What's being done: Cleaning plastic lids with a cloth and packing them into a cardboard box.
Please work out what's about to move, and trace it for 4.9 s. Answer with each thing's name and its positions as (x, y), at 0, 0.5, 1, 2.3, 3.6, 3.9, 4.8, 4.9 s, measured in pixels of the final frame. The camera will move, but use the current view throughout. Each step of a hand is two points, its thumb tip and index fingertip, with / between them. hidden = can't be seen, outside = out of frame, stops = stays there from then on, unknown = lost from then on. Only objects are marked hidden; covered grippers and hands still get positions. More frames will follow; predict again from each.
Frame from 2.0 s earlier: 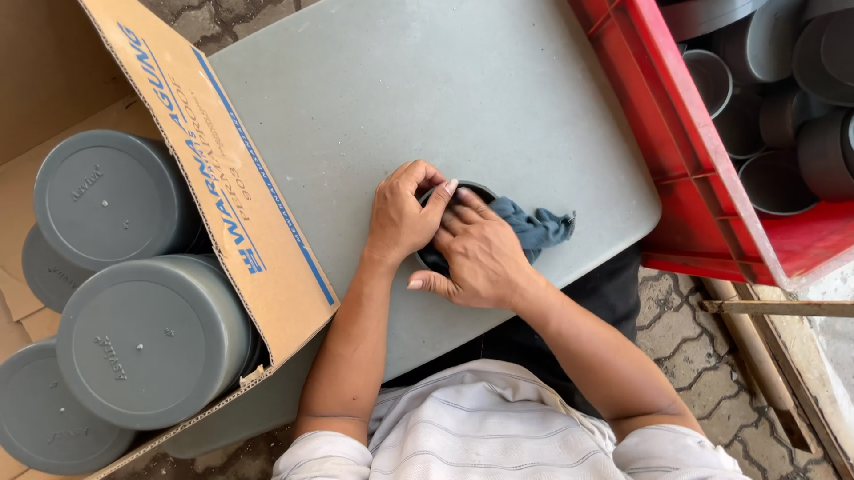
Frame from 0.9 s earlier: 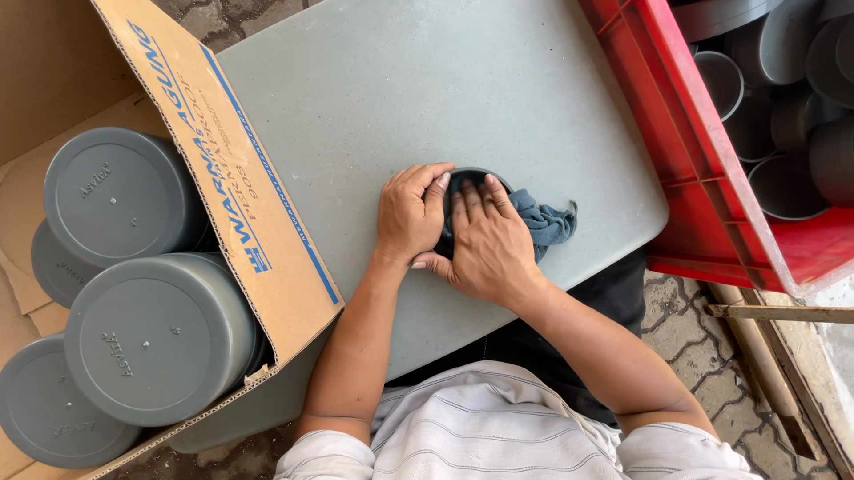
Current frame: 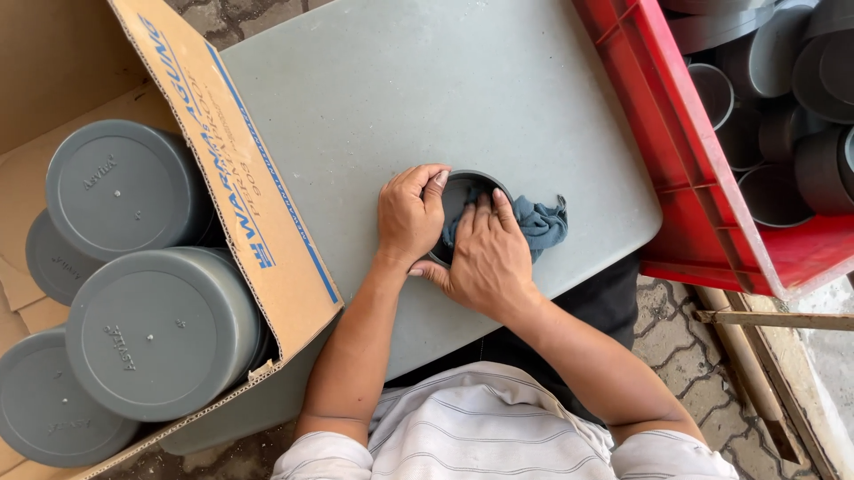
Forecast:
gray round plastic lid: (470, 217) (459, 226) (472, 216) (468, 212) (463, 219) (468, 216) (454, 210) (453, 208)
blue cleaning cloth: (534, 224) (520, 221) (538, 225) (535, 218) (526, 219) (539, 226) (514, 208) (518, 205)
left hand: (441, 172)/(449, 172) (451, 179)/(456, 177) (448, 177)/(455, 176) (439, 172)/(443, 169) (449, 176)/(457, 174) (447, 174)/(455, 172) (440, 176)/(438, 160) (425, 173)/(435, 160)
right hand: (408, 273)/(470, 209) (404, 307)/(427, 237) (405, 271)/(465, 207) (418, 263)/(467, 206) (397, 285)/(432, 206) (412, 263)/(477, 212) (500, 203)/(533, 180) (513, 191)/(543, 172)

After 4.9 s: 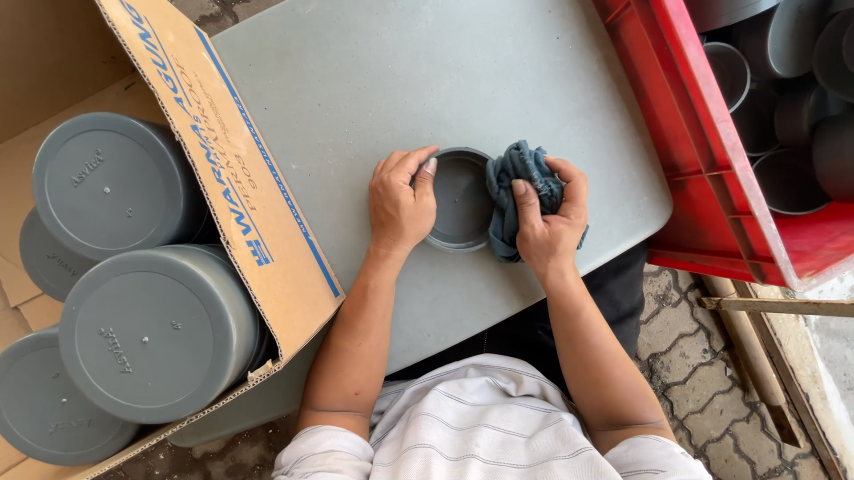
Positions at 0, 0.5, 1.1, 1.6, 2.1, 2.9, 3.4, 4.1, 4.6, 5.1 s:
gray round plastic lid: (458, 199) (423, 159) (459, 186) (461, 225) (454, 247) outside outside outside (29, 257) (19, 259)
left hand: (428, 163)/(438, 149) (386, 177)/(385, 151) (375, 206)/(425, 162) (466, 295)/(437, 178) (480, 348)/(428, 203) outside outside (41, 311)/outside (47, 291)/outside (8, 279)/outside
right hand: (520, 182)/(551, 161) (493, 190)/(495, 150) (539, 237)/(529, 189) (484, 266)/(503, 202) (489, 329)/(489, 234) outside outside outside (9, 256)/outside outside

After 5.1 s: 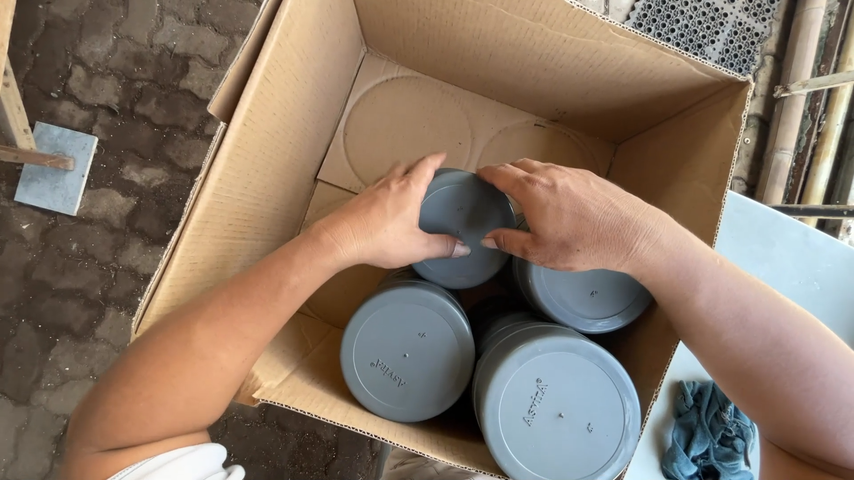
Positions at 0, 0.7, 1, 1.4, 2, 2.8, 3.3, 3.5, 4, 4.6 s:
left hand: (461, 250)/(437, 159) (462, 227)/(445, 153) (457, 216)/(471, 161) (450, 221)/(464, 164) (465, 210)/(477, 164) outside outside outside outside outside
right hand: (487, 239)/(486, 187) (494, 240)/(483, 186) (501, 248)/(481, 195) (493, 246)/(476, 194) (503, 246)/(488, 187) outside outside outside outside outside

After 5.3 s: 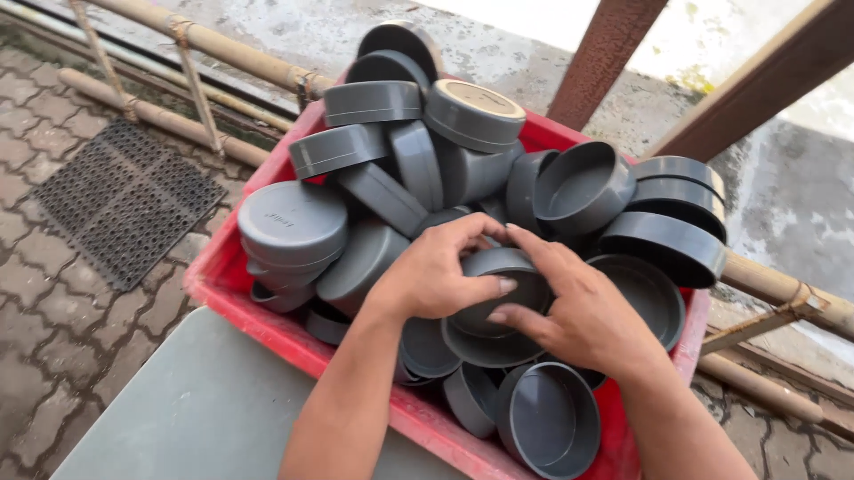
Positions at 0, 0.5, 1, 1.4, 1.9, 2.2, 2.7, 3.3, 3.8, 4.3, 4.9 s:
gray round plastic lid: (498, 291) (496, 284) (338, 464) outside outside outside outside outside outside outside outside
left hand: (509, 282)/(510, 243) (456, 247)/(461, 230) outside/(288, 451) outside outside outside outside outside outside outside outside
right hand: (499, 316)/(510, 227) (503, 288)/(509, 230) outside outside outside outside outside outside outside outside outside

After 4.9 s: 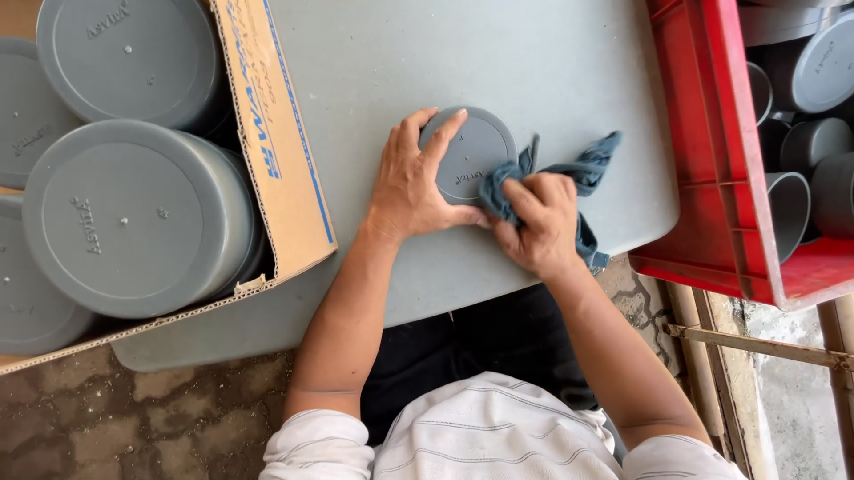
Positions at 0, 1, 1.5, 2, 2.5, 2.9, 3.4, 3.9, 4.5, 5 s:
blue cleaning cloth: (547, 184) (560, 163) (561, 162) (561, 163) (569, 167) (570, 165) (572, 164) (566, 164) (562, 182) (568, 186)
gray round plastic lid: (467, 157) (478, 164) (484, 165) (478, 161) (477, 164) (476, 172) (477, 173) (466, 187) (467, 192) (466, 196)
left hand: (481, 224)/(462, 113) (481, 226)/(482, 137) (489, 228)/(474, 147) (488, 225)/(482, 137) (483, 227)/(482, 146) (481, 240)/(478, 147) (486, 242)/(480, 140) (481, 255)/(466, 158) (475, 260)/(463, 167) (482, 258)/(458, 178)
right hand: (492, 214)/(500, 185) (512, 167)/(524, 143) (518, 176)/(525, 157) (512, 176)/(525, 151) (513, 172)/(515, 145) (505, 189)/(496, 164) (505, 187)/(497, 163) (495, 204)/(485, 177) (498, 204)/(493, 181) (497, 204)/(493, 184)

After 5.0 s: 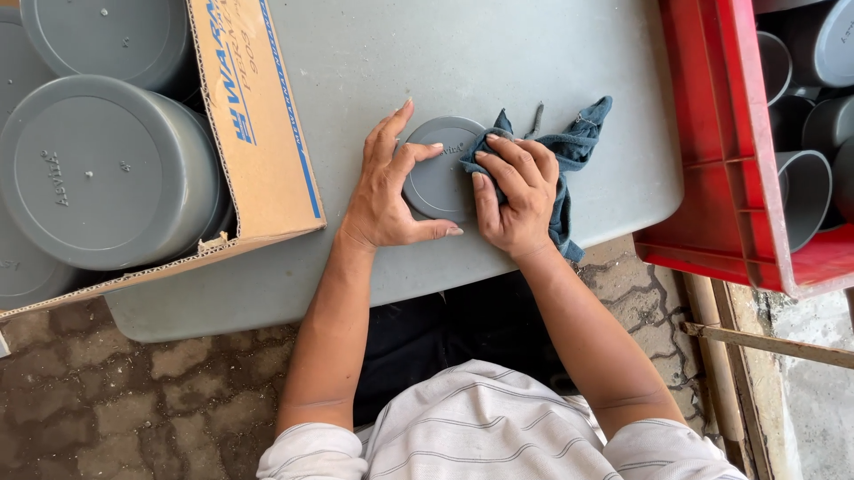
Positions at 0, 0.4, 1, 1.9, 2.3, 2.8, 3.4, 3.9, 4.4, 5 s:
blue cleaning cloth: (554, 157) (545, 157) (542, 159) (548, 158) (553, 157) (551, 156) (555, 151) (548, 165) (547, 178) (549, 184)
gray round plastic lid: (448, 168) (447, 166) (448, 171) (446, 168) (448, 162) (449, 161) (450, 175) (445, 188) (451, 193) (454, 197)
left hand: (465, 232)/(441, 149) (462, 236)/(438, 146) (461, 239)/(444, 148) (451, 231)/(449, 141) (457, 228)/(445, 144) (456, 222)/(439, 160) (450, 229)/(449, 178) (452, 239)/(445, 193) (462, 260)/(447, 197) (460, 250)/(441, 204)
right hand: (479, 176)/(475, 155) (455, 209)/(447, 184) (452, 200)/(449, 183) (470, 174)/(464, 156) (477, 168)/(470, 150) (470, 168)/(464, 155) (475, 179)/(468, 158) (472, 185)/(466, 168) (468, 200)/(459, 187) (473, 198)/(476, 167)

